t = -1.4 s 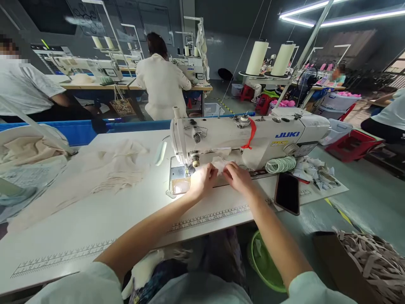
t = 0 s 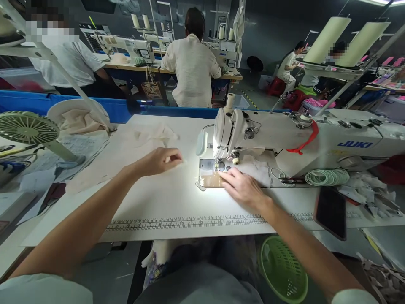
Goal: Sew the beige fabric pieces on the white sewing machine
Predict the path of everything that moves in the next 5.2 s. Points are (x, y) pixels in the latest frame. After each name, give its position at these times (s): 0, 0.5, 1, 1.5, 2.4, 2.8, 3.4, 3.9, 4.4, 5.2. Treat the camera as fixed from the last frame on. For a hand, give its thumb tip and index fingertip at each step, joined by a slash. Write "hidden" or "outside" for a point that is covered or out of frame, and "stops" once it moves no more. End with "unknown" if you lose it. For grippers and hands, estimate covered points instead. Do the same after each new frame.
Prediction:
small white fabric piece: (221, 179) (212, 179) (214, 177) (216, 175) (221, 170) (224, 169) (223, 169) (206, 176) (203, 181) (210, 180)
large sheer beige fabric piece: (149, 176) (180, 191) (183, 191) (184, 196) (186, 193) (187, 190) (186, 188) (180, 185) (150, 197) (139, 204)
smaller beige fabric piece: (152, 135) (152, 135) (152, 135) (152, 135) (152, 135) (152, 135) (152, 135) (152, 135) (152, 135) (169, 160)
left hand: (181, 162)/(178, 164) (212, 173)/(207, 176) (212, 173)/(207, 176) (211, 175)/(211, 179) (212, 176)/(214, 177) (212, 176)/(213, 178) (212, 173)/(214, 175) (198, 169)/(193, 177) (173, 177)/(169, 184) unknown
right hand: (224, 181)/(219, 175) (215, 184)/(214, 180) (220, 181)/(218, 182) (215, 183)/(217, 185) (228, 171)/(223, 169) (229, 162)/(230, 170) (232, 164)/(232, 172) (209, 184)/(214, 186) (205, 178)/(202, 181) (225, 180)/(218, 182)

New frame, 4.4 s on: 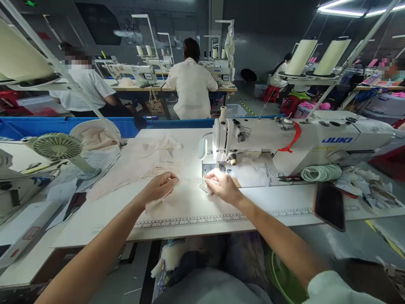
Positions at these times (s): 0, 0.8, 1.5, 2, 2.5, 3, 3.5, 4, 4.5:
small white fabric piece: (206, 183) (212, 182) (214, 177) (217, 178) (216, 179) (217, 178) (222, 171) stops
large sheer beige fabric piece: (159, 198) (150, 206) (171, 197) (169, 188) (165, 189) (163, 192) (163, 189) stops
smaller beige fabric piece: (161, 144) (176, 165) (194, 189) (193, 190) (194, 191) (192, 196) (188, 186) (187, 184) (187, 181)
right hand: (207, 180)/(205, 183) (226, 181)/(220, 184) (218, 189)/(213, 187) (227, 185)/(221, 186) (225, 185)/(217, 182) (222, 184)/(216, 182) (233, 176)/(224, 173) (230, 174)/(224, 173) (228, 166)/(229, 174)

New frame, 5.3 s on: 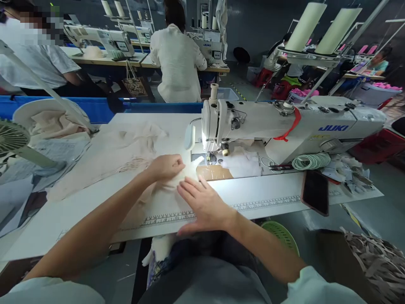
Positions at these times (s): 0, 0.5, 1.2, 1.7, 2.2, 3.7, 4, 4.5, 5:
small white fabric piece: (194, 169) (203, 256) hidden hidden hidden hidden hidden hidden hidden
large sheer beige fabric piece: (158, 193) (132, 281) hidden hidden hidden hidden hidden hidden hidden
smaller beige fabric piece: (174, 187) (164, 262) hidden hidden hidden hidden hidden hidden hidden
small white fabric piece: (244, 164) (244, 164) (244, 164) (244, 164) (235, 165) (239, 158) (242, 160) (234, 164) (238, 163)
large sheer beige fabric piece: (101, 169) (101, 169) (100, 204) (129, 178) (118, 169) stops
left hand: (184, 165)/(179, 169) (125, 270)/(118, 280) (45, 260)/(73, 257) (131, 168)/(135, 157) (203, 183)/(209, 177) (232, 162)/(232, 156) (237, 158)/(237, 161) (222, 166)/(221, 171) (170, 170)/(171, 166)
right hand: (175, 230)/(174, 191) (203, 237)/(202, 243) (197, 249)/(193, 247) (226, 229)/(218, 230) (243, 160)/(240, 162) (244, 160)/(242, 163) (246, 159)/(244, 161) (246, 164)/(243, 160) (249, 161)/(246, 158)

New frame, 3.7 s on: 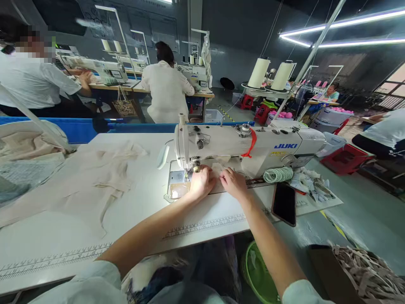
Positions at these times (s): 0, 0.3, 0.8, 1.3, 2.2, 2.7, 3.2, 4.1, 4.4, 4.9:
small white fabric piece: (217, 173) (219, 176) (212, 180) (216, 179) (212, 182) (211, 181) (209, 182) (184, 188) stops
large sheer beige fabric piece: (92, 190) (92, 190) (92, 190) (92, 190) (101, 195) (102, 196) (95, 189) (140, 209) (142, 208) (145, 209)
left hand: (211, 178)/(211, 172) (214, 174)/(215, 176) (199, 182)/(198, 186) (145, 188)/(148, 185) (123, 176)/(125, 175) (120, 176)/(123, 176) (103, 158)/(102, 160) (180, 187)/(176, 189) stops
right hand: (221, 176)/(220, 178) (223, 174)/(222, 176) (224, 179)/(221, 176) (225, 176)/(224, 173) (223, 177)/(218, 176) (221, 177)/(217, 177) (218, 179)/(213, 180) (184, 196)/(184, 193) (186, 196)/(185, 196) (190, 191)/(189, 193)

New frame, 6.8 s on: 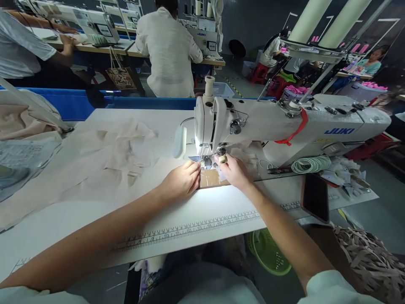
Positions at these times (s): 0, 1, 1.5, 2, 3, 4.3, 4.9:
small white fabric piece: (212, 166) (206, 166) (190, 179) (190, 184) (209, 175) (200, 177) (202, 175)
large sheer beige fabric piece: (155, 184) (148, 190) (151, 204) (123, 213) (126, 202) (123, 194) (126, 192)
smaller beige fabric piece: (128, 131) (128, 131) (128, 131) (128, 131) (81, 109) (167, 201) (164, 204)
left hand: (199, 176)/(204, 171) (187, 166)/(187, 170) (184, 182)/(178, 189) (137, 185)/(139, 188) (40, 84)/(47, 81) (199, 176)/(193, 178) (197, 175)/(192, 177)
right hand: (216, 159)/(216, 165) (219, 162)/(219, 168) (196, 179)/(194, 178) (196, 178)/(202, 185) (232, 173)/(225, 165) (201, 184)/(205, 184) (208, 179)/(205, 179)

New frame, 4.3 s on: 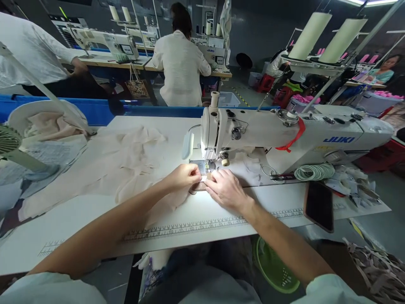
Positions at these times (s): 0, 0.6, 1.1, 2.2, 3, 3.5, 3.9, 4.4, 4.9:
small white fabric piece: (204, 179) (206, 177) (207, 176) (213, 170) (217, 169) (192, 174) (182, 285) (195, 249) hidden
large sheer beige fabric piece: (136, 190) (139, 188) (136, 191) (137, 191) (139, 189) (148, 202) (119, 260) (155, 260) hidden
smaller beige fabric piece: (174, 198) (171, 202) (169, 196) (166, 189) (166, 183) (168, 197) (148, 259) (167, 256) hidden
left hand: (204, 178)/(198, 180) (201, 177)/(197, 179) (200, 182)/(204, 183) (204, 180)/(206, 178) (204, 178)/(206, 178) (180, 167)/(176, 170) unknown
right hand: (205, 186)/(209, 186) (212, 181)/(210, 181) (209, 185)/(209, 187) (220, 168)/(217, 171) (220, 160)/(223, 171) (172, 232)/(173, 194) (192, 278)/(187, 285) (208, 234)/(210, 238) (241, 207)/(236, 207)

